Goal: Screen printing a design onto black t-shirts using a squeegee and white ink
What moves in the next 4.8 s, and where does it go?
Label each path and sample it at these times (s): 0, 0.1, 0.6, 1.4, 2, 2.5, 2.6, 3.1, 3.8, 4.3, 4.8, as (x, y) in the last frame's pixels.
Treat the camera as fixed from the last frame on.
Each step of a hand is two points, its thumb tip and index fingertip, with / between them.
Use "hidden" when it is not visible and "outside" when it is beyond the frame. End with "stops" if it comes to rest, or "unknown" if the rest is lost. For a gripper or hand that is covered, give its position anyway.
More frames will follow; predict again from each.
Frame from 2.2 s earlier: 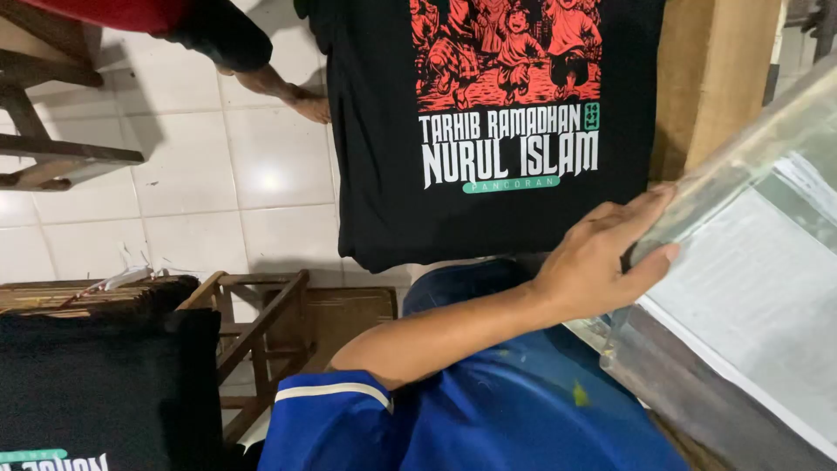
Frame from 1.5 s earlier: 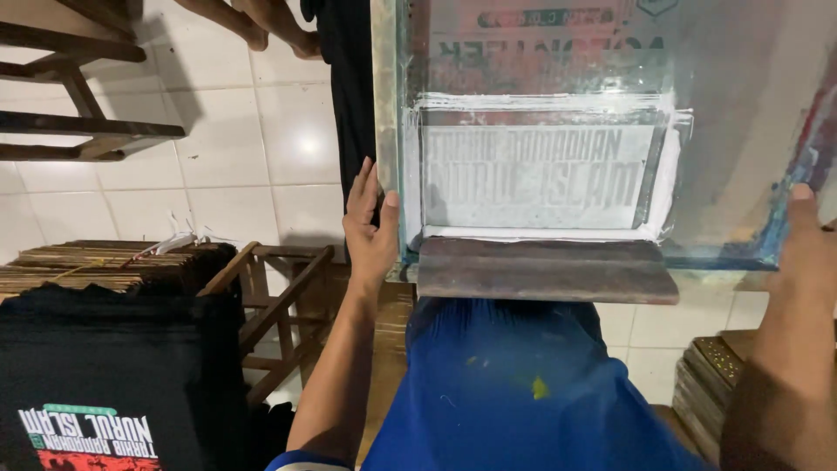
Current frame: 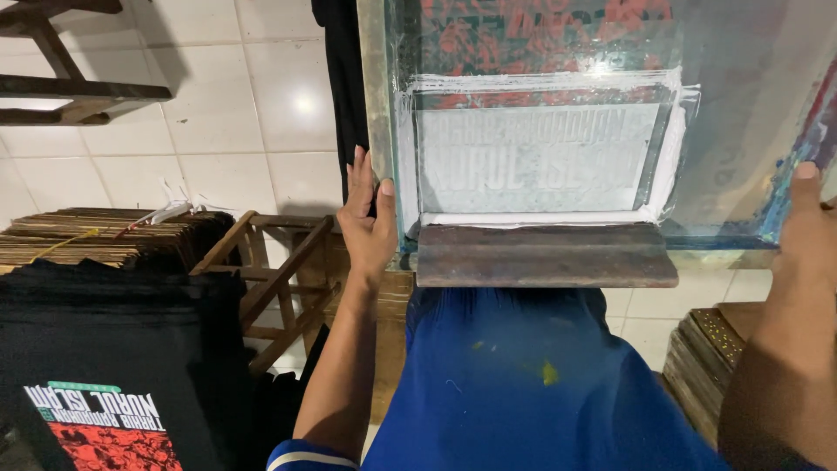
right hand: (811, 165)/(803, 203) (810, 166)/(808, 192) (810, 167)/(816, 166) (810, 164)/(810, 168) (808, 163)/(815, 179) (810, 163)/(822, 190) (811, 161)/(812, 187) (810, 164)/(833, 203) unknown

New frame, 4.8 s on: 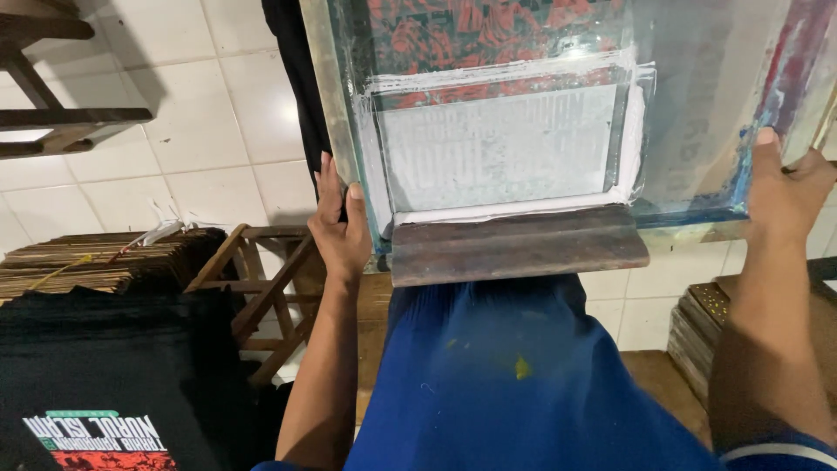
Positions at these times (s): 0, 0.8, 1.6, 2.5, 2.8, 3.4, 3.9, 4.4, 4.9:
screen printing frame: (565, 99) (565, 95) (563, 99) (559, 103) (550, 107) (546, 106) (547, 95) (540, 100) (538, 104)
wooden squeegee: (518, 246) (518, 246) (518, 246) (518, 246) (530, 206) (521, 145) (517, 173) (514, 223) (518, 161)
right hand: (769, 131)/(774, 148) (704, 213)/(696, 218) (701, 213)/(685, 221) (556, 279)/(573, 236) (518, 223)/(515, 200) (512, 160)/(506, 133) (513, 172)/(495, 157) (509, 220)/(494, 211) (519, 166)/(496, 154)

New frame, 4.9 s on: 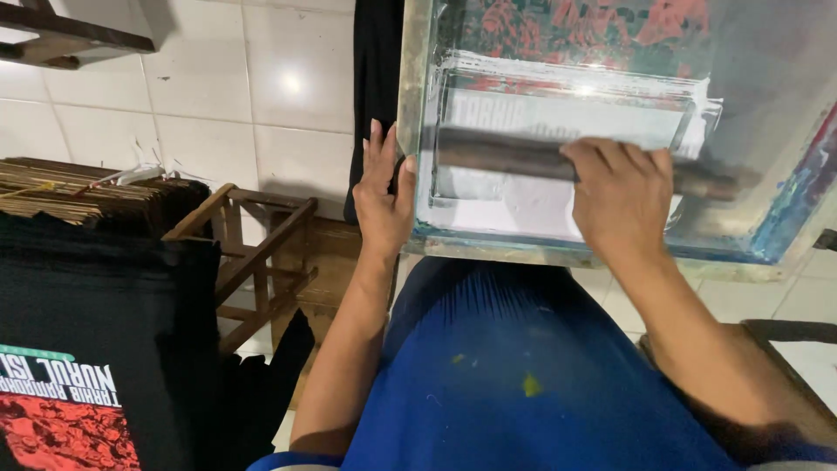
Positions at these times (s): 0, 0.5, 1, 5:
screen printing frame: (628, 111) (631, 99) (630, 117) outside
wooden squeegee: (586, 165) (609, 101) (571, 235) outside
left hand: (408, 161)/(390, 125) (408, 160)/(389, 124) (409, 160)/(391, 125) (741, 315)/(768, 260)
right hand: (582, 170)/(564, 154) (598, 111)/(585, 96) (563, 229)/(551, 221) unknown

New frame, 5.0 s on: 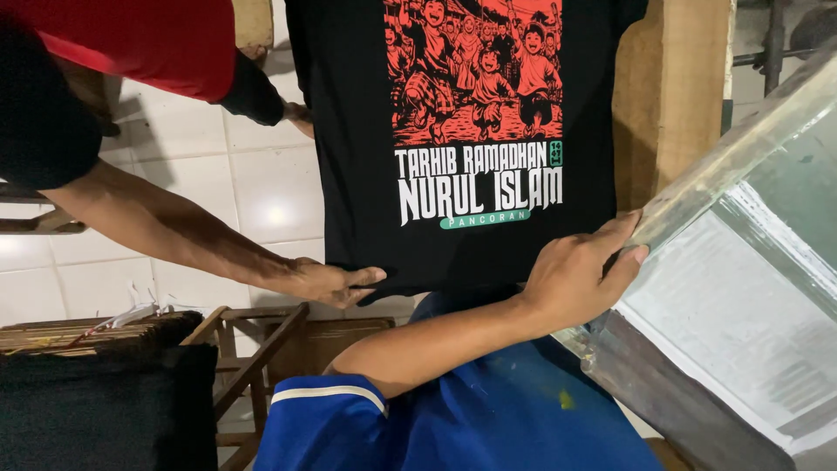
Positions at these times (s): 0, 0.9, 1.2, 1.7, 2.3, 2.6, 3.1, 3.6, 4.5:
screen printing frame: (752, 268) (715, 172) (579, 137) (528, 133) (521, 135) (521, 136) (521, 140) (522, 141) (521, 130)
wooden squeegee: (687, 399) (687, 331) (533, 287) (501, 269) stops
left hand: (644, 253)/(643, 212) (567, 205)/(561, 165) (403, 193)/(386, 161) (348, 209)/(321, 184) stops

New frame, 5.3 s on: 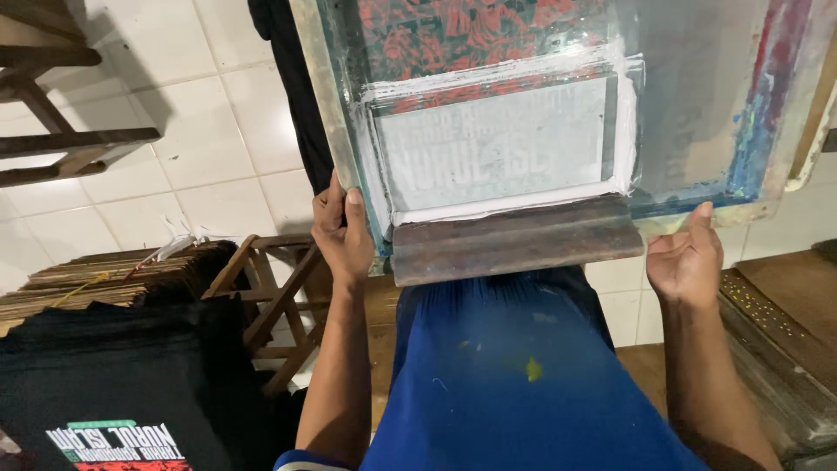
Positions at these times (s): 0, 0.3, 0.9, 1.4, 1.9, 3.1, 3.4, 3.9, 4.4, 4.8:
right hand: (703, 206)/(691, 242) (702, 204)/(691, 242) (699, 204)/(689, 237) (703, 205)/(688, 230) (701, 203)/(693, 240) (703, 202)/(688, 214) (704, 208)/(691, 218) (706, 208)/(692, 225) (705, 209)/(704, 224) (707, 208)/(689, 243)

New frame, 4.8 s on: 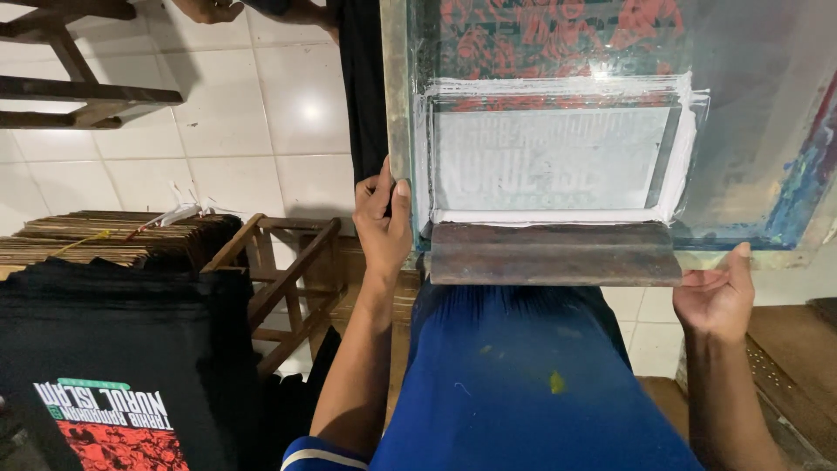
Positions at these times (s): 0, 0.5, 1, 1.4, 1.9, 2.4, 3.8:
screen printing frame: (617, 107) (613, 107) (608, 117) (609, 114) (598, 105) (603, 91) (600, 99)
wooden squeegee: (555, 254) (555, 254) (570, 219) (576, 233) (581, 78) (578, 104) (584, 119)
right hand: (741, 246)/(718, 278) (770, 256)/(793, 267) (550, 237)/(548, 213) (559, 241)/(557, 220) (558, 101)/(561, 67) (570, 127)/(553, 107) (569, 120)/(556, 114)

